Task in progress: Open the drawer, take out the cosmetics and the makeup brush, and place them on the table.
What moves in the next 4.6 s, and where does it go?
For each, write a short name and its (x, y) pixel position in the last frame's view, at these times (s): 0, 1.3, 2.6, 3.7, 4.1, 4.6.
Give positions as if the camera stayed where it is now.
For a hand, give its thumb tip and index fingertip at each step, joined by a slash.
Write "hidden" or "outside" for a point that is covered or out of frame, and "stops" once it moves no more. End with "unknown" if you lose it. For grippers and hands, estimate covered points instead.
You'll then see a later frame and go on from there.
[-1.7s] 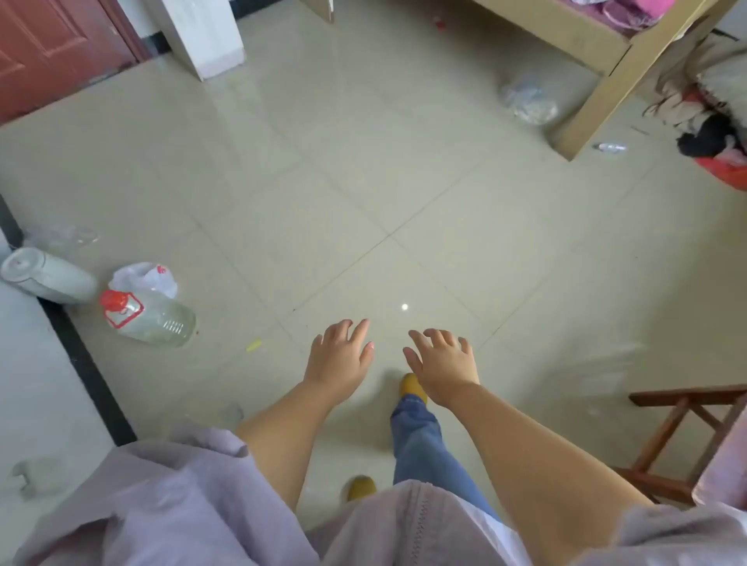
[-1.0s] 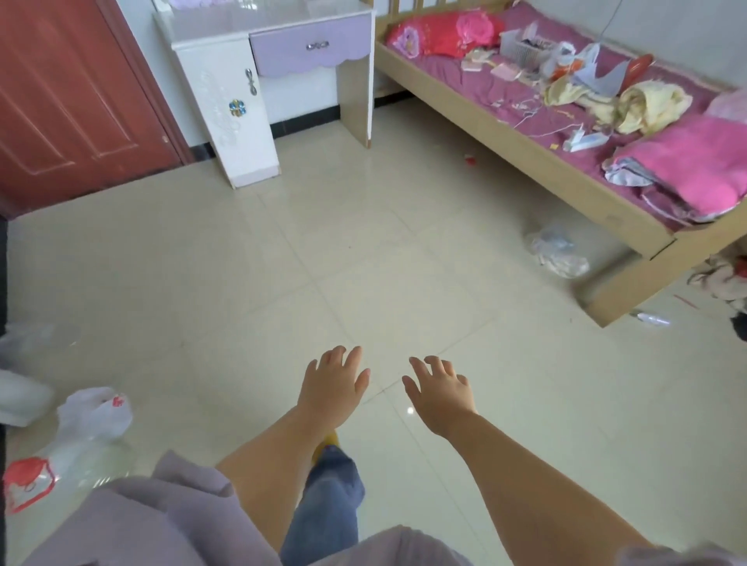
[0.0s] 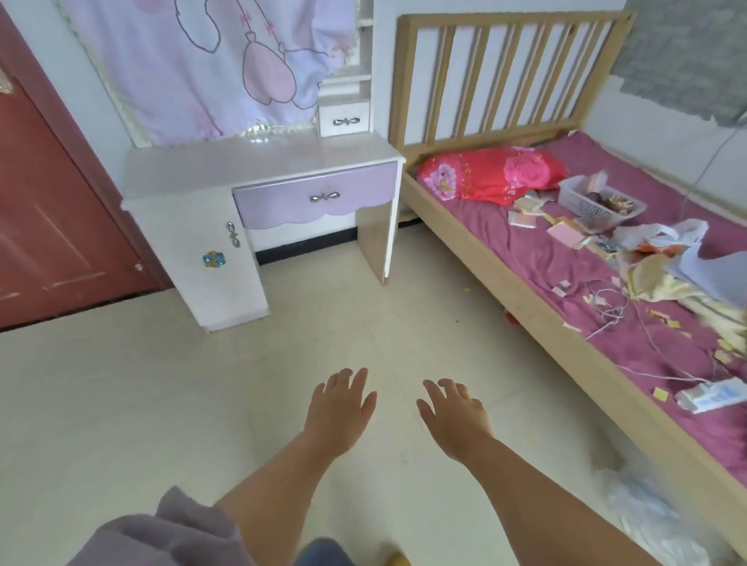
lilac-fronted drawer: (316, 196) (325, 193) (332, 219) (334, 195) stops
gold mascara tube: hidden hidden (352, 208) (353, 197) (337, 149) (339, 146)
peach tube with brown cap: hidden hidden (357, 209) (359, 201) (349, 153) (345, 147)
left hand: (370, 389)/(362, 363) (310, 196)/(312, 208) (328, 231)/(330, 231) (352, 194)/(349, 190) (334, 137)/(332, 138) (334, 143)/(332, 143)
right hand: (421, 399)/(424, 380) (336, 191)/(338, 200) (349, 229)/(346, 235) (356, 192)/(354, 192) (344, 138)/(344, 139) (347, 139)/(344, 140)

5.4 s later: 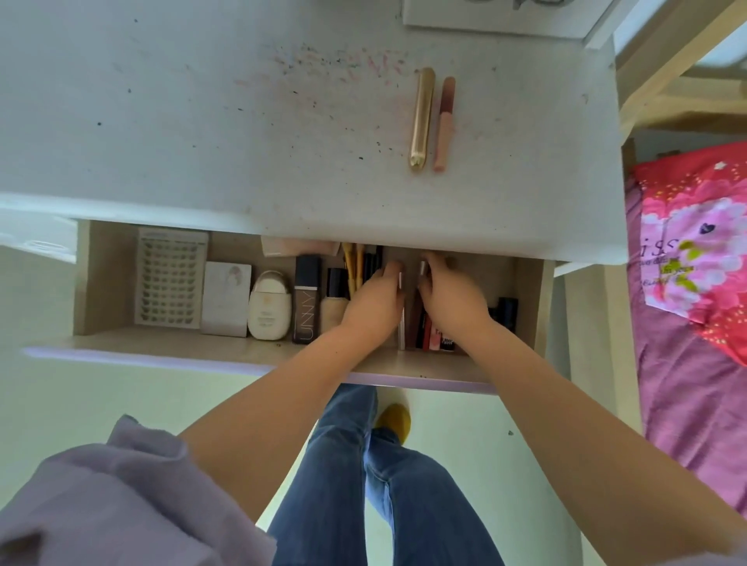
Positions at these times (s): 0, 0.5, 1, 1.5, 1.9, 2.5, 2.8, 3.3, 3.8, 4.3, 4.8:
slim silver makeup pen: (402, 309) (387, 150) (413, 114) stops
maroon lip gloss with silver cap: (416, 306) (488, 164) (462, 137) stops
long black eyebrow pencil: (379, 259) (379, 259) (379, 259) (377, 290) (393, 282) (361, 81) (400, 125) stops
black eyeliner pen: (420, 306) (420, 306) (420, 306) (420, 306) (409, 307) (527, 132) (468, 135) (477, 133) stops
black makeup pencil: (367, 292) (367, 292) (367, 292) (367, 292) (367, 292) (367, 292) (367, 292) (367, 292) (377, 304) (377, 116) (396, 106)
red lip pencil: (424, 299) (424, 299) (424, 299) (424, 299) (424, 299) (424, 299) (424, 299) (424, 299) (433, 303) (509, 130) (496, 118)
left hand: (400, 286)/(402, 265) (383, 103)/(396, 70) (388, 95)/(387, 90) (373, 287)/(373, 271) (378, 298)/(376, 302) (335, 100)/(333, 116) (401, 120)/(385, 131) (370, 294)/(362, 275) (372, 293)/(364, 293) (385, 82)/(368, 110) (390, 280)/(393, 288)
right hand: (426, 271)/(423, 248) (510, 96)/(507, 84) (494, 112)/(486, 100) (422, 298)/(429, 277) (407, 299)/(414, 301) (526, 125)/(526, 131) (471, 122)/(482, 126) (415, 290)/(426, 297) (425, 295)/(430, 297) (507, 101)/(515, 102) (444, 272)/(444, 277)

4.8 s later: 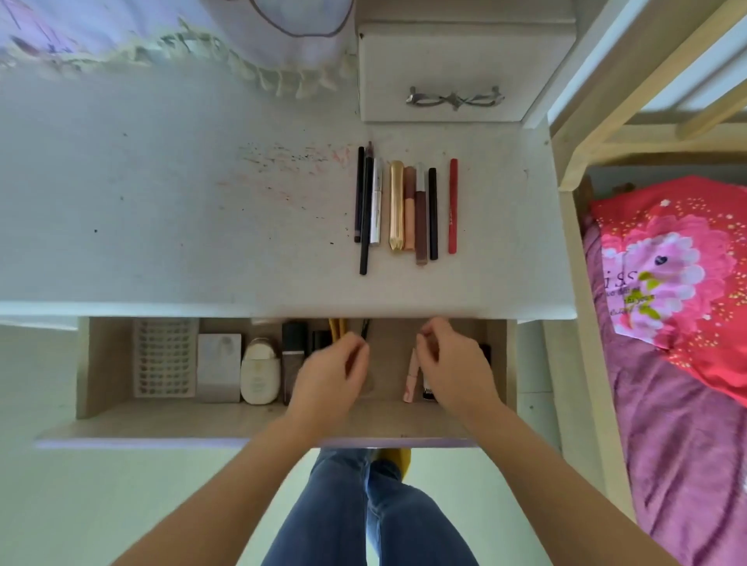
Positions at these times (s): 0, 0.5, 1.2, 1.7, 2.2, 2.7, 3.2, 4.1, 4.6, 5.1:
thin black makeup pencil: (364, 331) (366, 351) (346, 199) stops
light pink lip tube: (412, 376) (404, 372) (475, 214) (447, 216) stops
yellow brush with dark bristles: (342, 329) (342, 329) (342, 329) (342, 329) (352, 347) (374, 338) (329, 286) (341, 202) stops
small black-and-white labelled tube: (427, 387) (427, 387) (427, 387) (427, 387) (389, 415) (431, 389) (486, 249) (459, 205) stops
yellow brush with orange bristles: (334, 330) (334, 330) (334, 330) (334, 330) (334, 330) (334, 330) (334, 330) (336, 348) (336, 364) (310, 199)
frosted mauve lip gloss: (441, 376) (441, 376) (441, 376) (441, 376) (441, 376) (441, 376) (441, 376) (441, 376) (431, 379) (490, 211)
left hand: (367, 347)/(370, 354) (354, 356)/(353, 347) (345, 173)/(332, 193) (353, 360)/(354, 358) (341, 351)/(340, 350) (360, 350)/(359, 344) (336, 286)/(332, 297) (341, 343)/(330, 345) (340, 347)/(337, 358) (313, 198)/(308, 209)
right hand: (415, 336)/(416, 340) (398, 351)/(401, 341) (474, 173)/(481, 171) (381, 376)/(382, 359) (389, 369)/(387, 349) (426, 355)/(424, 335) (486, 224)/(497, 205) (441, 359)/(441, 342) (426, 370)/(423, 350) (487, 180)/(493, 176)

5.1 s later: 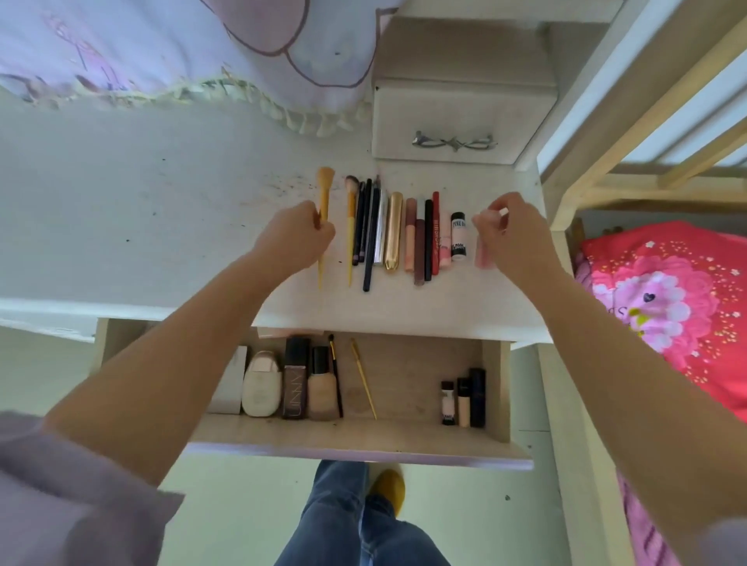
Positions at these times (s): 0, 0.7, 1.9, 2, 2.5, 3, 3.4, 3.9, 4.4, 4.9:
thin yellow makeup brush: (364, 379) (364, 379) (305, 262) (298, 249) (319, 230) stops
small black-and-white labelled tube: (447, 403) (447, 403) (481, 324) (502, 265) (493, 234) stops
small black brush with gold ferrule: (336, 376) (336, 376) (336, 376) (336, 376) (336, 376) (335, 374) (369, 380) (294, 219) (316, 228) (316, 228)
small beige concealer with black cap: (463, 403) (463, 403) (463, 403) (463, 403) (463, 403) (462, 392) (441, 401) (516, 237) (504, 233) (504, 233)
beige foundation bottle with black cap: (322, 386) (322, 386) (322, 386) (322, 386) (322, 386) (322, 386) (322, 386) (322, 386) (322, 386) (345, 385)
navy lipstick case: (477, 398) (477, 398) (477, 398) (477, 398) (477, 398) (477, 398) (477, 398) (477, 398) (458, 400) (444, 402)
left hand: (326, 222)/(320, 231) (358, 376)/(349, 390) (346, 320)/(348, 313) (301, 241)/(303, 226) (299, 223)/(303, 230) (332, 359)/(320, 331) (374, 360)/(369, 359) (298, 184)/(289, 196) (306, 343)/(308, 363) (349, 386)/(334, 372)
right hand: (482, 213)/(488, 211) (445, 386)/(451, 388) (474, 319)/(476, 299) (501, 253)/(503, 236) (519, 244)/(508, 238) (468, 393)/(472, 369) (434, 380)/(435, 369) (515, 212)/(519, 211) (457, 389)/(455, 370) (442, 399)/(445, 386)

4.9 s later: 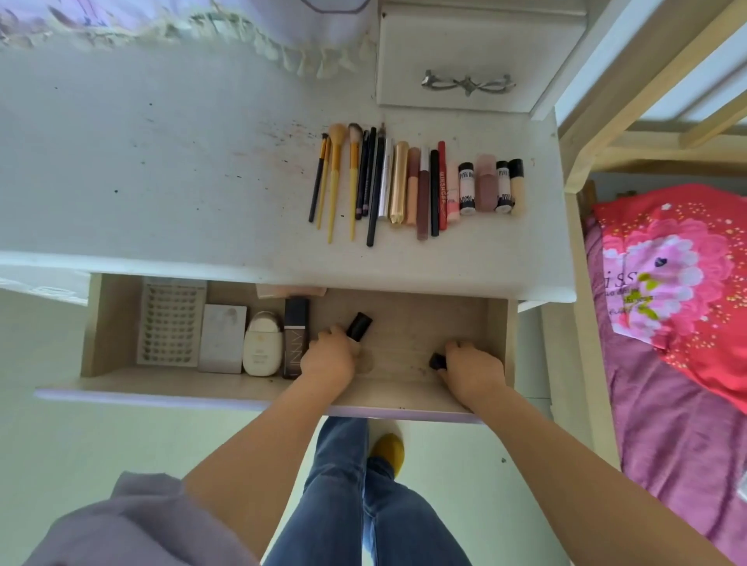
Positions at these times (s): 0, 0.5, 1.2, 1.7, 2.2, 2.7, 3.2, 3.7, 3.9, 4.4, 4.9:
beige foundation bottle with black cap: (348, 342) (349, 227) (345, 69) stops
navy lipstick case: (447, 363) (549, 213) (537, 186) stops
cream oval bottle with gold cap: (263, 344) (263, 344) (263, 344) (263, 344) (276, 355) (190, 197) (264, 66) stops
dark square foundation bottle: (295, 337) (295, 337) (295, 337) (295, 337) (300, 338) (247, 187) (293, 59) stops
lilac rectangular makeup palette: (223, 338) (223, 338) (223, 338) (223, 338) (223, 338) (223, 338) (223, 338) (223, 338) (228, 340) (152, 306) (243, 164)
flat peach makeup puff: (291, 291) (291, 291) (291, 291) (291, 291) (291, 291) (291, 291) (291, 291) (291, 291) (293, 294) (260, 327) (295, 167)
left hand: (351, 347)/(336, 334) (365, 271)/(365, 230) (361, 97)/(346, 69) (257, 328)/(271, 319) (284, 328)/(279, 321) (192, 209)/(193, 178) (266, 81)/(262, 52) (193, 335)/(215, 311) (217, 330)/(230, 292) (148, 275)/(155, 270) (241, 124)/(257, 124)
right hand: (445, 360)/(448, 348) (544, 198)/(547, 199) (563, 170)/(547, 188) (345, 350)/(342, 353) (292, 324)/(321, 323) (248, 205)/(273, 192) (284, 63)/(321, 58) (271, 321)/(271, 297) (281, 301)/(278, 282) (250, 301)/(252, 285) (282, 122)/(288, 123)

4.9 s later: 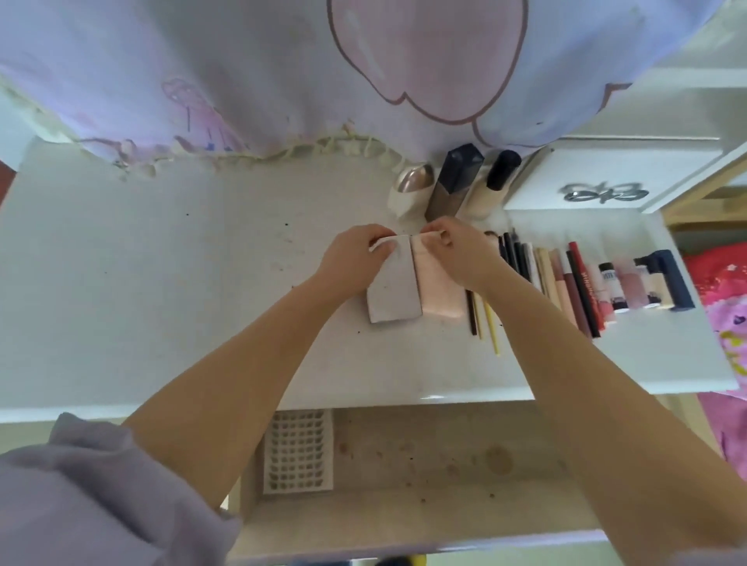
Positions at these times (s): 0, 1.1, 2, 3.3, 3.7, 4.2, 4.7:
lilac-fronted drawer: (455, 496) (455, 496) (455, 496) outside outside outside hidden
clear false eyelash tray: (298, 450) (326, 472) (328, 190) (329, 210) stops
left hand: (388, 240)/(394, 236) (305, 455)/(289, 436) (299, 200)/(284, 170) (322, 541)/(316, 524) (325, 489)/(312, 476) (320, 411)/(320, 398) (471, 407)/(482, 408)
right hand: (425, 235)/(422, 232) (336, 469)/(333, 472) (352, 218)/(344, 204) (558, 518)/(525, 509) (577, 467)/(546, 469) (543, 422)/(536, 408) (612, 410)/(589, 417)

